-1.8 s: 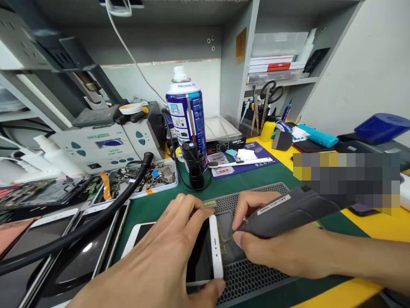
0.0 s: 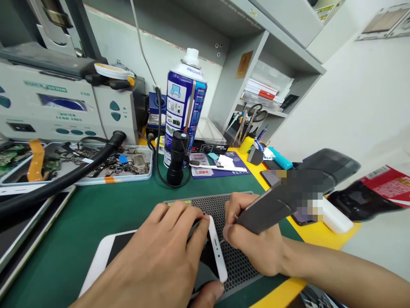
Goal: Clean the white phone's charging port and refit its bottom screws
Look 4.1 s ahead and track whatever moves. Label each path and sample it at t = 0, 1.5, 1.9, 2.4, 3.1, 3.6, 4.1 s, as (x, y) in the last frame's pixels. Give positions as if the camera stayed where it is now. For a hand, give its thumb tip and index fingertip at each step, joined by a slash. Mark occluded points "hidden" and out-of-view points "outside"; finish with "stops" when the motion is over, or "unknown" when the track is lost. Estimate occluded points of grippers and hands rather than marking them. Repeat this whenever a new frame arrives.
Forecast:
gray pen-shaped rotary tool: (291, 193) (316, 208) (317, 205) (315, 203) stops
left hand: (211, 265)/(203, 240) (223, 270)/(207, 240) (221, 270)/(206, 240) (222, 272)/(205, 239) (223, 274)/(205, 236) (222, 276)/(205, 240) (222, 270)/(207, 239)

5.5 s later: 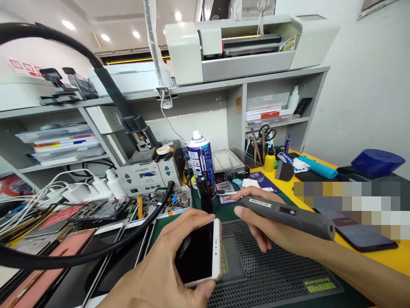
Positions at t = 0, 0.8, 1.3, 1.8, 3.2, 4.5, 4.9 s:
white smartphone: (200, 252) (188, 230) (177, 243) (198, 253) (200, 249) stops
gray pen-shaped rotary tool: (285, 216) (255, 248) (269, 258) (246, 277) (238, 273) stops
left hand: (209, 281)/(214, 219) (189, 247)/(200, 203) (182, 245)/(204, 215) (201, 251)/(220, 223) (202, 247)/(217, 219) stops
right hand: (236, 208)/(232, 199) (257, 232)/(224, 206) (244, 234)/(225, 225) (224, 265)/(226, 276) (220, 258)/(229, 275) stops

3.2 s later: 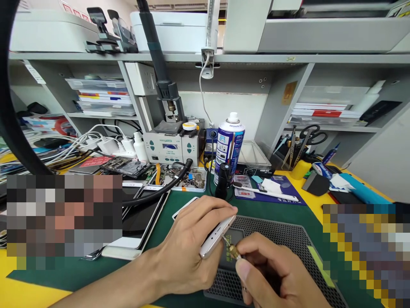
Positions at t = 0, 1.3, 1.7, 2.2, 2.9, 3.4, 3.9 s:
white smartphone: (216, 236) (218, 237) (218, 236) (218, 236) (218, 237) (218, 238) (210, 251)
gray pen-shaped rotary tool: (251, 274) (252, 272) (252, 274) (252, 272) (252, 273) (256, 272) (282, 264)
left hand: (217, 234)/(241, 215) (218, 234)/(243, 213) (218, 233)/(242, 213) (219, 233)/(241, 214) (219, 234)/(243, 214) (218, 235)/(243, 215) (213, 249)/(253, 243)
right hand: (237, 254)/(237, 268) (237, 252)/(234, 265) (237, 254)/(235, 267) (237, 253)/(235, 265) (236, 256)/(236, 267) (242, 257)/(242, 269) (258, 269)/(245, 251)

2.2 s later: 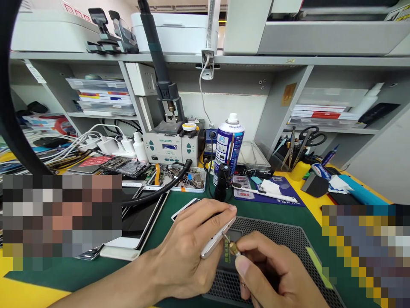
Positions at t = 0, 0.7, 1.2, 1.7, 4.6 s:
white smartphone: (217, 237) (216, 238) (217, 238) (208, 252) (203, 248)
gray pen-shaped rotary tool: (250, 273) (250, 274) (254, 273) (280, 265) hidden
left hand: (217, 234)/(240, 214) (217, 234)/(242, 214) (217, 236)/(241, 216) (211, 250)/(251, 243) (222, 260)/(243, 244)
right hand: (235, 253)/(233, 265) (234, 257)/(235, 267) (240, 258)/(240, 270) (256, 270)/(243, 252) unknown

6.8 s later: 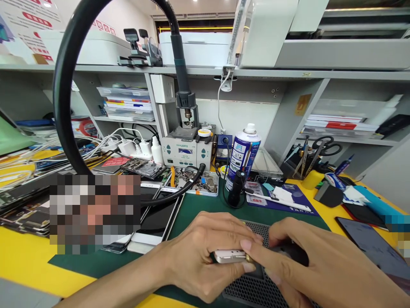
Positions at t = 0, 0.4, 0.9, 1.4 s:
white smartphone: (229, 255) (229, 260) (228, 262) (233, 240)
gray pen-shaped rotary tool: hidden (284, 258) (280, 264) (307, 240)
left hand: (256, 271)/(262, 271) (250, 272)/(271, 264) (246, 268)/(270, 265) (246, 248)/(267, 235)

